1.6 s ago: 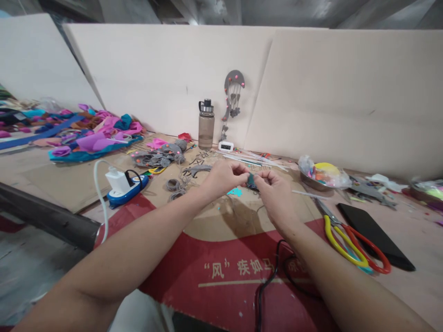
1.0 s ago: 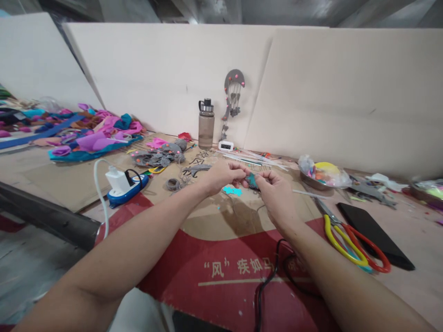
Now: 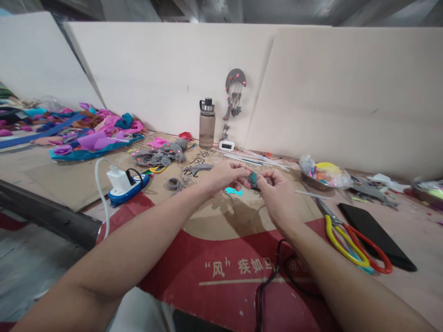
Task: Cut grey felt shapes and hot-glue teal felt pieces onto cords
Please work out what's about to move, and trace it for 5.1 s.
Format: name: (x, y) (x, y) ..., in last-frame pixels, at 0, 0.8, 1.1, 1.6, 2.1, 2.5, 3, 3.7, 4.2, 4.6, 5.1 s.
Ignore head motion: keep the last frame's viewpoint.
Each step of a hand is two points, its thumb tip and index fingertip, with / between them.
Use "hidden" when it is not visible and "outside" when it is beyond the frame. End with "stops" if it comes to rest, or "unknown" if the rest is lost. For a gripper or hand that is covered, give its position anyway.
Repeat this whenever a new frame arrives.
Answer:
teal felt star on grey cord: (253, 178) (250, 177) (250, 177) (246, 172) (233, 153) (218, 137) (228, 150) (227, 154) (230, 156) stops
blue hot glue gun: hidden hidden hidden hidden hidden (265, 188) (273, 167) (271, 157) (266, 160) stops
left hand: (252, 175)/(253, 177) (250, 174)/(251, 176) (249, 173)/(250, 175) (244, 170)/(244, 172) (229, 148)/(229, 150) (212, 135)/(215, 136) (226, 146)/(225, 149) (226, 149)/(225, 153) (229, 151)/(226, 157) stops
right hand: (257, 176)/(259, 179) (254, 174)/(256, 174) (254, 174)/(258, 173) (251, 177)/(251, 177) (242, 184)/(243, 193) (268, 197)/(278, 200) (268, 182)/(272, 182) (260, 172)/(269, 161) (260, 175)/(262, 160) stops

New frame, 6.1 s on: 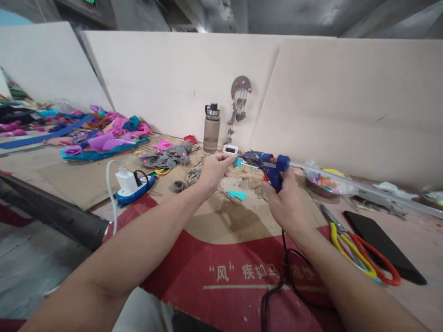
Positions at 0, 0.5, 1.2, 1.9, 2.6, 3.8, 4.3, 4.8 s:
teal felt star on grey cord: (238, 162) (240, 163) (252, 172) (252, 173) (250, 175) (254, 186) stops
blue hot glue gun: (272, 166) (278, 166) (273, 178) (267, 192) stops
left hand: (237, 157)/(235, 162) (239, 158)/(237, 163) (247, 169)/(248, 171) (253, 172)/(251, 173) (250, 174)/(249, 175) (252, 185)/(254, 186) (258, 185)/(255, 180) (257, 183)/(255, 184)
right hand: (266, 181)/(268, 165) (267, 182)/(272, 176) (250, 177)/(259, 175) (258, 178)/(256, 177) (256, 180)/(253, 182) (257, 181)/(257, 186) (261, 182)/(262, 188) (261, 183)/(262, 188)

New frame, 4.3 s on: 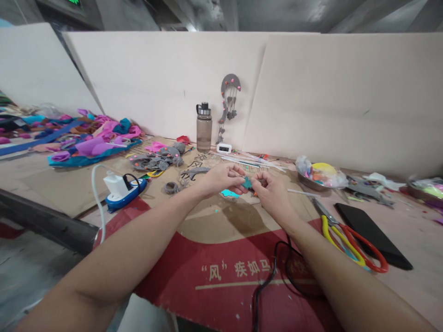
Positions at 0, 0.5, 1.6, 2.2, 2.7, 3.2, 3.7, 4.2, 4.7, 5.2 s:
left hand: (249, 182)/(246, 178) (248, 180)/(246, 182) (229, 168)/(230, 174) (226, 157)/(225, 163) (235, 167)/(232, 165) (236, 165)/(234, 165) (233, 158)/(230, 165) (232, 169)/(233, 168) (252, 183)/(250, 181) (246, 180)/(245, 181)
right hand: (252, 180)/(253, 185) (252, 180)/(253, 186) (257, 175)/(260, 183) (259, 174)/(264, 183) (257, 175)/(261, 182) (259, 176)/(262, 182) (259, 176)/(262, 182) (259, 177)/(263, 183) (255, 178)/(257, 184) (250, 179)/(251, 185)

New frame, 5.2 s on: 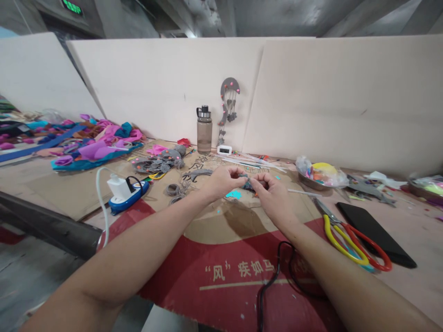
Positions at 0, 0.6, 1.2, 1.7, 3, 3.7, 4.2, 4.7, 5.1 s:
teal felt star on grey cord: (247, 181) (247, 181) (249, 182) (248, 185) (247, 186) (226, 155) (225, 150) (232, 158) (232, 158)
blue hot glue gun: (252, 187) (252, 187) (252, 187) (252, 187) (252, 187) (252, 187) (259, 189) (263, 176) (268, 160)
left hand: (247, 181)/(246, 182) (245, 182)/(244, 184) (247, 181)/(248, 178) (250, 184)/(247, 185) (246, 189)/(248, 191) (225, 152)/(221, 154) (221, 146)/(218, 147) (230, 154)/(227, 155) (232, 155)/(228, 157)
right hand: (252, 179)/(253, 185) (252, 180)/(251, 185) (256, 178)/(257, 185) (253, 182)/(252, 187) (249, 181)/(252, 189) (234, 194)/(230, 197) (261, 187)/(273, 187) unknown

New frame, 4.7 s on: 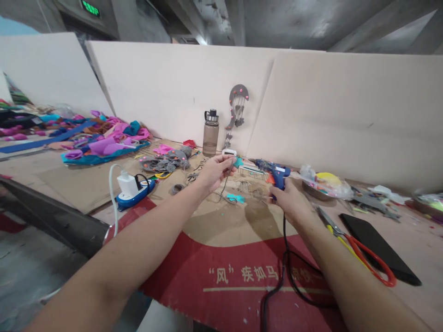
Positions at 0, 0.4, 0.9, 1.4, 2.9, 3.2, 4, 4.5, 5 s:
blue hot glue gun: (269, 182) (276, 166) (272, 168) (269, 169) stops

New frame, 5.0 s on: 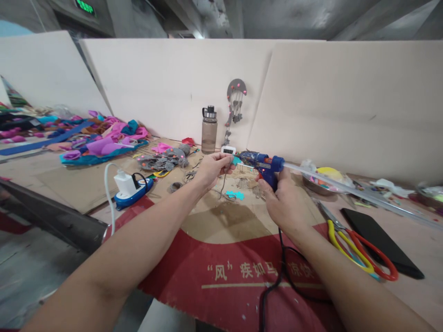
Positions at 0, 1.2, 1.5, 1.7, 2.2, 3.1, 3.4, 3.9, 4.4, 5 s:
teal felt star on grey cord: (236, 160) (236, 161) (237, 161) (234, 160) (243, 167) (252, 178) (254, 181) (256, 183) stops
blue hot glue gun: (268, 167) (266, 167) (266, 166) (267, 166) (269, 183) hidden hidden hidden hidden hidden
left hand: (236, 157)/(232, 160) (237, 157)/(232, 161) (237, 158)/(233, 162) (234, 156)/(230, 159) (241, 165)/(239, 166) (253, 179)/(251, 179) (252, 177)/(252, 180) (229, 160)/(223, 172) (232, 163)/(225, 173) (254, 187)/(254, 185)
right hand: (262, 178)/(265, 171) (261, 179)/(265, 170) (262, 179)/(266, 171) (262, 178)/(265, 170) (266, 188)/(269, 192) (255, 178)/(255, 176) (256, 180)/(255, 184) (258, 182)/(259, 186) (258, 184)/(259, 188) (257, 185)/(255, 190)

